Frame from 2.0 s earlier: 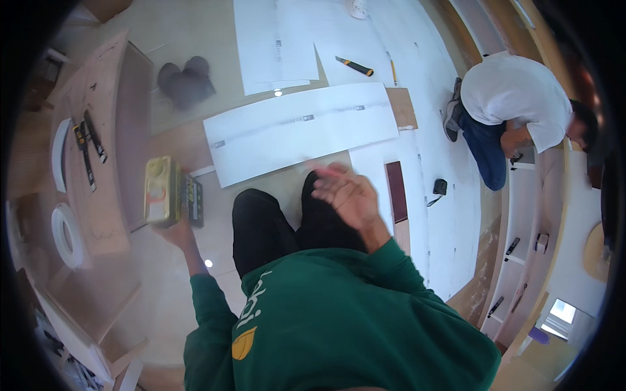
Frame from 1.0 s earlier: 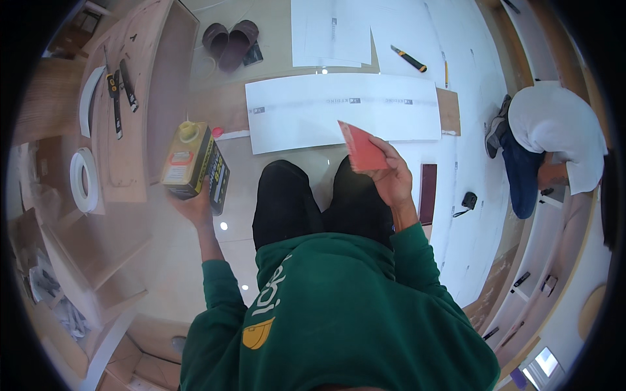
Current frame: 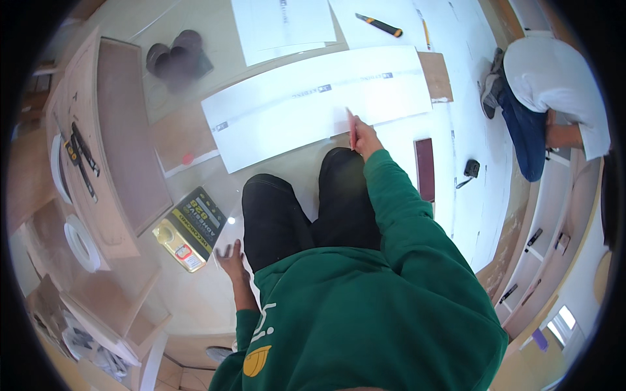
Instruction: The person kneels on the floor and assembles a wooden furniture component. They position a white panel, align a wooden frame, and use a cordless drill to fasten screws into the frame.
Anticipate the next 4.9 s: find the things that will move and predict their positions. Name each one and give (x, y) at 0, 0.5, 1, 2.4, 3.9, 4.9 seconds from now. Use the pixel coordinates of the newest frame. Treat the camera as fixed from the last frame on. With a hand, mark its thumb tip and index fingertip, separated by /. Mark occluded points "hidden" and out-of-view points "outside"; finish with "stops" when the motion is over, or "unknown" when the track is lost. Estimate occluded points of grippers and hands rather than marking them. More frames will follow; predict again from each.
red plastic spreader: (352, 129) (352, 80) (358, 76) (383, 112) (412, 260) (415, 158)
white laminate sheet: (318, 103) (325, 49) (291, 59) (312, 87) (432, 215) (422, 202)
left hand: (233, 244)/(221, 246) (190, 147)/(165, 152) (176, 144)/(189, 144) (206, 148)/(210, 146) (298, 141)/(305, 119) (283, 137)/(275, 110)
right hand: (355, 117)/(352, 122) (349, 50)/(343, 54) (349, 49)/(341, 55) (376, 90)/(371, 94) (413, 256)/(408, 255) (422, 161)/(417, 154)

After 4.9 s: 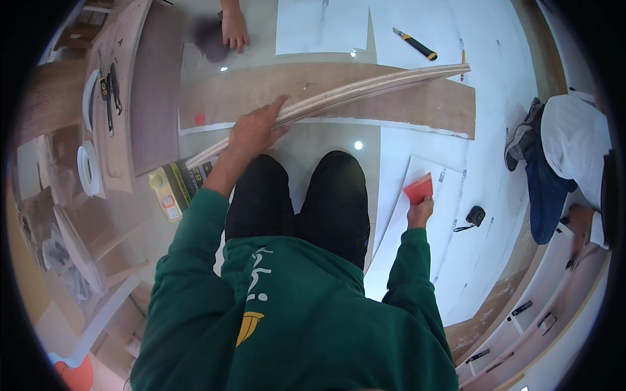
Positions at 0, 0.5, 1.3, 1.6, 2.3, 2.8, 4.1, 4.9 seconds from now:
red plastic spreader: (419, 189) (424, 140) stops
framed wooden panel: (328, 100) (321, 83) (243, 299) (269, 301) (280, 306) (286, 315) (279, 340) (263, 317)
left hand: (284, 125)/(283, 99) (281, 120)/(274, 109) (185, 219)/(180, 187) (235, 229)/(222, 183) (269, 239)/(255, 203) (275, 246)/(265, 219) (279, 249)/(269, 224) (287, 249)/(274, 219)
right hand: (428, 195)/(426, 186) (418, 167)/(422, 163) (352, 235)/(351, 213) (365, 274)/(369, 258) (363, 299)/(362, 292) (357, 305)/(356, 299) (266, 354)/(263, 343) (267, 342)/(265, 332)

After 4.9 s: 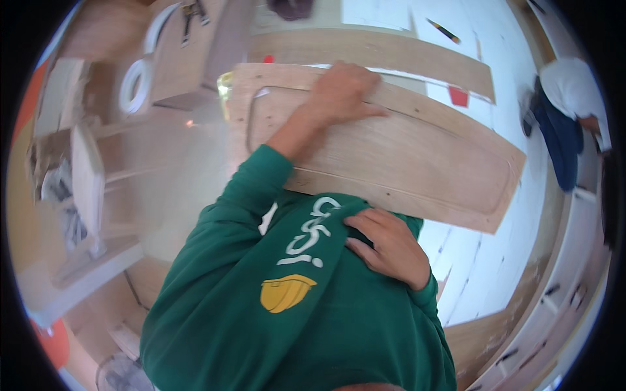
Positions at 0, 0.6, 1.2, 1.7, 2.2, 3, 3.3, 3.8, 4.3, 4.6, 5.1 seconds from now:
framed wooden panel: (377, 147) (393, 148) (407, 154) (419, 161) (410, 154) (391, 148) (378, 143) (364, 131) (393, 12) (380, 10) (376, 14)
left hand: (382, 113)/(373, 81) (376, 91)/(369, 79) (373, 91)/(375, 76) (365, 86)/(371, 75) (368, 82)/(371, 74) (373, 82)/(373, 77) (368, 81)/(367, 77) (382, 103)/(378, 77) (367, 10)/outside (356, 12)/(358, 5) (353, 17)/(353, 10)
right hand: (350, 243)/(351, 222) (349, 249)/(351, 230) (345, 241)/(351, 232) (344, 240)/(351, 233) (358, 232)/(365, 219) (468, 115)/(470, 105) (446, 100)/(447, 100) (460, 126)/(461, 106) (444, 23)/(441, 11) (413, 18)/(408, 11) (407, 22)/(401, 15)

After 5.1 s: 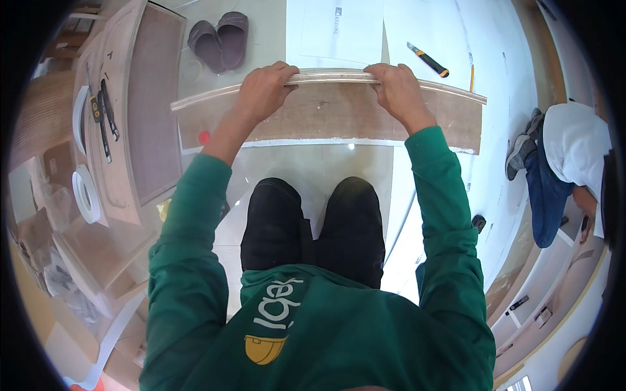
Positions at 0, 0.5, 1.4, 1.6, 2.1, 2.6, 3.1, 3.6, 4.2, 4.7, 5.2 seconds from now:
framed wooden panel: (331, 77) (331, 83) (344, 96) (340, 77) (339, 62) (339, 58) (337, 61) (332, 70) stops
left hand: (295, 89)/(295, 75) (296, 96)/(298, 80) (286, 112)/(297, 94) (288, 85)/(294, 70) (298, 64)/(284, 50) (298, 58)/(284, 47) (299, 63)/(285, 51) (302, 75)/(289, 66) stops
right hand: (377, 85)/(369, 73) (379, 90)/(368, 79) (370, 106)/(358, 98) (371, 82)/(359, 73) (368, 59)/(363, 62) (369, 55)/(364, 57) (370, 60)/(361, 52) (373, 69)/(364, 64) stops

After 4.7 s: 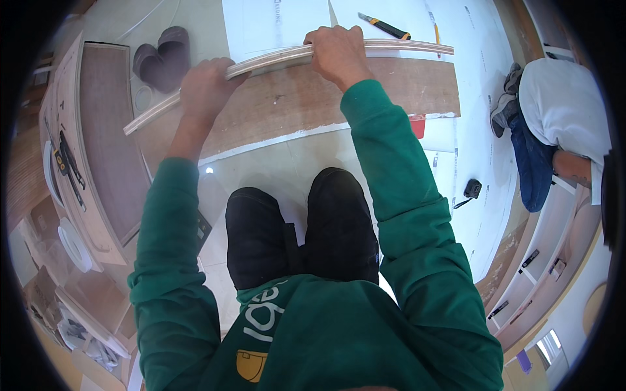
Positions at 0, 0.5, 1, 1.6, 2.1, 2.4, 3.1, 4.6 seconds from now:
framed wooden panel: (276, 59) (275, 57) (274, 58) (286, 77) (288, 132) (279, 126) (287, 106) (282, 100)
left hand: (245, 73)/(229, 72) (246, 72)/(230, 67) (246, 73)/(231, 66) (241, 101)/(229, 89) (249, 153)/(235, 137) (296, 390)/(330, 372) (249, 212)/(235, 196) (262, 197)/(243, 188)
right hand: (323, 47)/(311, 44) (323, 46)/(311, 44) (322, 49)/(311, 44) (343, 76)/(340, 70) (335, 124)/(333, 113) (333, 121)/(330, 106) (327, 65)/(318, 56) (298, 134)/(288, 124)

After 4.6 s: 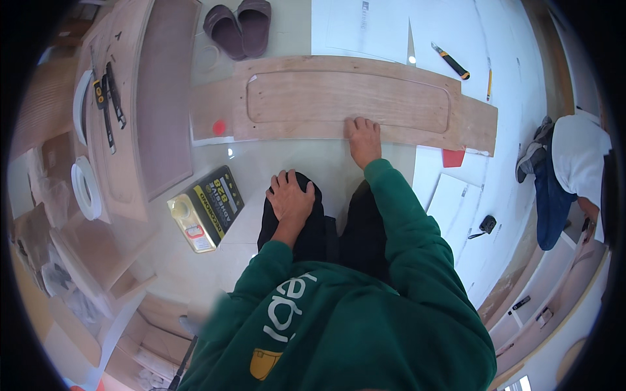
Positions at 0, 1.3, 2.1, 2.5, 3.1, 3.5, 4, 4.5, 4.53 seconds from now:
framed wooden panel: (347, 100) (353, 114) (359, 94) stops
left hand: (309, 186)/(291, 173) (307, 187)/(289, 173) (313, 187)/(294, 171) (312, 193)/(297, 169) (293, 194)/(291, 182) (302, 191)/(295, 181) (313, 192)/(306, 180) (311, 230)/(311, 218) (297, 229)/(295, 216)
right hand: (356, 136)/(350, 124) (354, 149)/(349, 139) (355, 164)/(356, 144) (419, 235)/(426, 227) (324, 287)/(327, 285) (320, 281)/(322, 279) (320, 282)/(325, 280) (330, 277)/(340, 274) (333, 278)/(342, 274)

